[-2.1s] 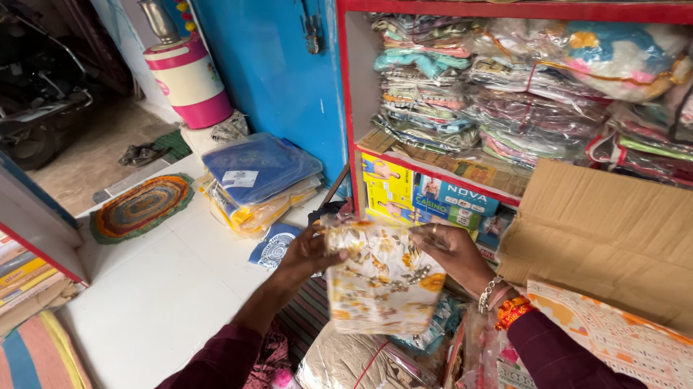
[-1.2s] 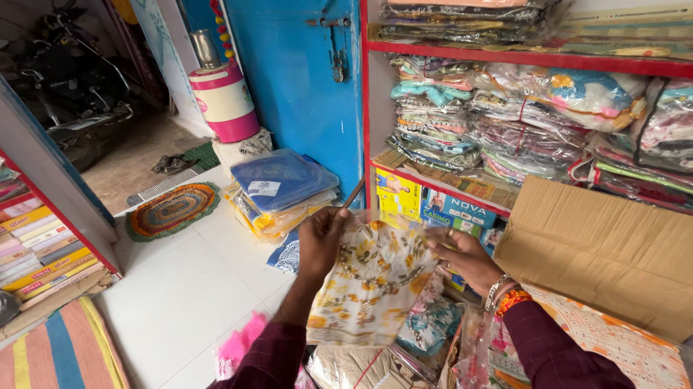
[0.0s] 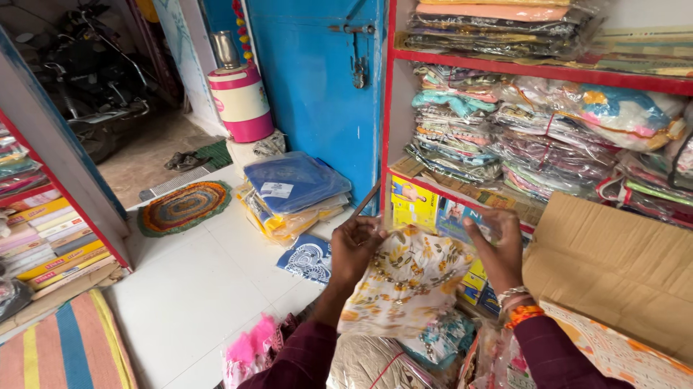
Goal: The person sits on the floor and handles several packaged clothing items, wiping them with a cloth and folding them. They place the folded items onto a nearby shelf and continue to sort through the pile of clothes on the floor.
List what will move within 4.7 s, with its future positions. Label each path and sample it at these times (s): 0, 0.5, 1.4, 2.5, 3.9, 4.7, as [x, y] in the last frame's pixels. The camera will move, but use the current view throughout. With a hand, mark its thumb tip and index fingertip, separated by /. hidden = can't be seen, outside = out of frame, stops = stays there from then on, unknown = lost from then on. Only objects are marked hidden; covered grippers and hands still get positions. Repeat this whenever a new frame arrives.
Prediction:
yellow floral fabric packet: [406, 281] [404, 290] [401, 268] [407, 302] [384, 303] [396, 294]
left hand: [384, 234]/[379, 225] [407, 243]/[397, 234] [365, 210]/[370, 216] [359, 252]/[357, 247] [396, 284]/[398, 267] [401, 219]/[400, 230]
right hand: [467, 222]/[483, 214] [406, 232]/[406, 230] [467, 232]/[451, 234] [461, 243]/[459, 229] [397, 292]/[409, 271] [398, 282]/[404, 231]

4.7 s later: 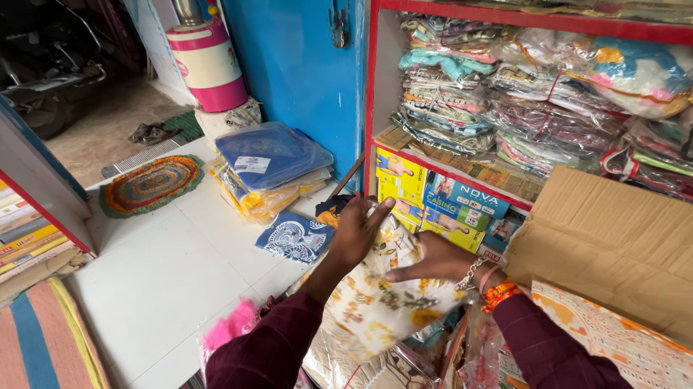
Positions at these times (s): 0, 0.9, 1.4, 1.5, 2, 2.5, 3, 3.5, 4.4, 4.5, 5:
yellow floral fabric packet: [384, 286] [364, 256] [364, 230] [367, 224] [382, 237] [403, 214] [404, 228] [382, 244] [406, 267] [410, 256] [439, 250]
maroon patterned wiping cloth: [265, 307] [272, 326] [297, 235] [335, 229] [409, 231] [435, 203] [475, 179] [433, 192] [425, 182] [432, 182] [352, 184]
left hand: [391, 202]/[389, 214] [280, 332]/[269, 315] [291, 225]/[277, 210] [330, 213]/[321, 199] [416, 206]/[385, 174] [423, 208]/[410, 168] [444, 178]/[426, 140] [451, 166]/[433, 150] [441, 177]/[418, 170] [445, 180]/[424, 171] [357, 163]/[349, 149]
right hand: [387, 274]/[393, 214] [397, 250]/[399, 245] [395, 221]/[391, 215] [395, 215]/[384, 207] [432, 231]/[413, 214] [465, 203]/[445, 186] [470, 208]/[440, 199] [461, 221]/[435, 210] [452, 244]/[445, 219] [441, 256]/[431, 229] [470, 234]/[463, 210]

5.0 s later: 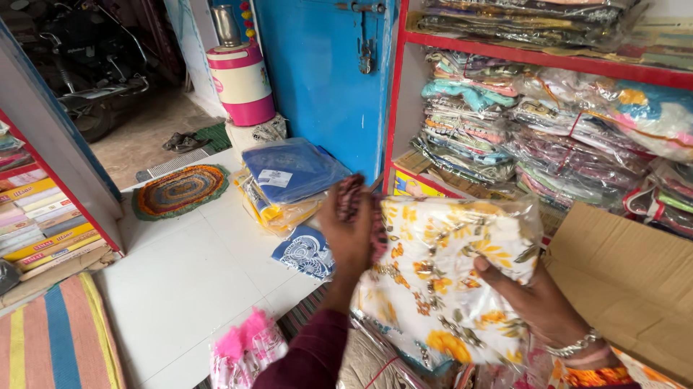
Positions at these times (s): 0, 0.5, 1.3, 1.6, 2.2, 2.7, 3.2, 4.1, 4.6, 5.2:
yellow floral fabric packet: [444, 279] [381, 272] [373, 300] [378, 302] [369, 299] [367, 298] [375, 299] [378, 256] [371, 290] [374, 287]
maroon patterned wiping cloth: [361, 214] [310, 220] [386, 281] [349, 280] [368, 273] [394, 281] [351, 292] [299, 297] [341, 283] [372, 296]
left hand: [369, 192]/[363, 177] [291, 190]/[300, 191] [415, 287]/[408, 272] [370, 280]/[363, 272] [387, 270]/[386, 263] [413, 289]/[405, 274] [361, 293]/[354, 285] [291, 289]/[286, 291] [348, 288]/[349, 280] [371, 303]/[361, 288]
right hand: [474, 266]/[470, 241] [418, 253]/[426, 250] [415, 299]/[404, 302] [410, 300]/[419, 305] [401, 297]/[399, 298] [405, 297]/[400, 296] [405, 295]/[404, 295] [397, 260]/[397, 258] [392, 326]/[384, 323] [391, 334]/[388, 334]

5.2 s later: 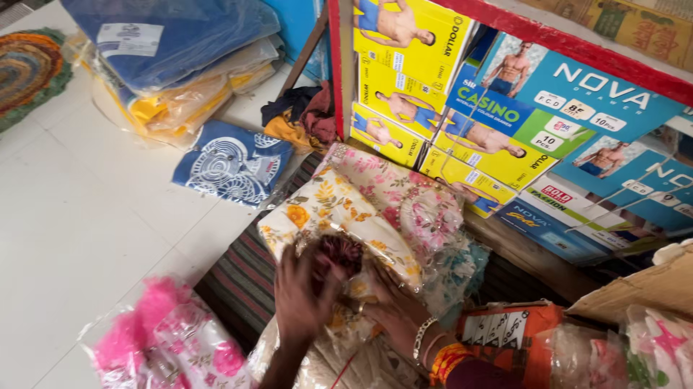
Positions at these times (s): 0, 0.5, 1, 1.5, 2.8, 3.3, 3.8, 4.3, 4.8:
yellow floral fabric packet: [336, 236] [340, 242] [328, 239] [333, 230] [350, 336] hidden hidden hidden hidden
maroon patterned wiping cloth: [334, 259] [261, 234] [349, 210] [379, 216] [272, 321] hidden hidden outside hidden
left hand: [334, 273]/[312, 246] [295, 256]/[286, 236] [373, 233]/[381, 223] [399, 247]/[400, 224] [287, 303]/[287, 284] unknown
right hand: [374, 316]/[367, 314] [374, 317]/[341, 296] [372, 307]/[334, 288] [378, 314]/[338, 287] [353, 335]/[323, 306] unknown

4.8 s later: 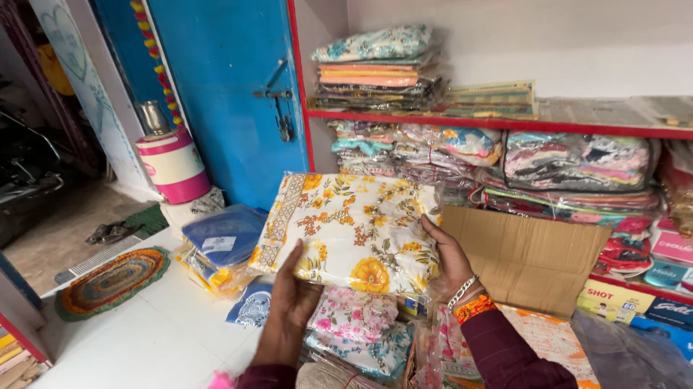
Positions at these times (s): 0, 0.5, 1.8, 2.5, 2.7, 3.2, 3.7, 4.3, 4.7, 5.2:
yellow floral fabric packet: [349, 232] [329, 215] [365, 125] [351, 148] [348, 135] [369, 48] [376, 33] [380, 21] stops
left hand: [297, 243]/[308, 234] [287, 229]/[290, 215] [305, 170]/[280, 180] [317, 180]/[312, 184] [315, 176]/[314, 178] [379, 128]/[327, 93] [378, 81]/[366, 36] [392, 66]/[377, 32] [390, 93]/[373, 53] [377, 138]/[371, 94]
right hand: [425, 217]/[402, 218] [449, 223]/[427, 217] [438, 141]/[429, 125] [414, 163]/[409, 150] [417, 154]/[412, 139] [430, 69]/[422, 60] [422, 13]/[414, 13] [417, 48]/[442, 33] [413, 97]/[431, 77] [371, 147]/[369, 109]

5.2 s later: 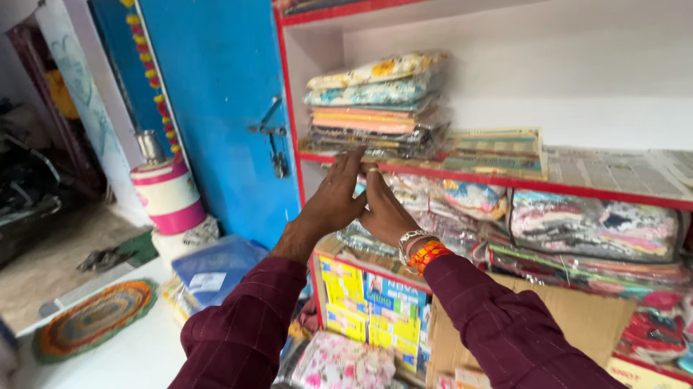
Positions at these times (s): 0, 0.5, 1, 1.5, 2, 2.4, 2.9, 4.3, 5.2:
pink floral fabric packet: [344, 364] [344, 364] [344, 364] [344, 364] [336, 349] [320, 332] [323, 342] [283, 339] [287, 374]
left hand: [366, 197]/[360, 149] [348, 296]/[334, 258] [328, 347]/[325, 340] outside [351, 373]/[357, 382] [320, 340]/[321, 339] [286, 345]/[288, 343] [251, 341]/[253, 327] [266, 336]/[266, 333]
right hand: [359, 207]/[357, 165] [346, 305]/[351, 280] [368, 322]/[367, 323] [382, 339]/[378, 341] [377, 336]/[376, 338] [380, 335]/[378, 337] [376, 323]/[355, 335] [344, 333]/[341, 330] [348, 358]/[355, 349]

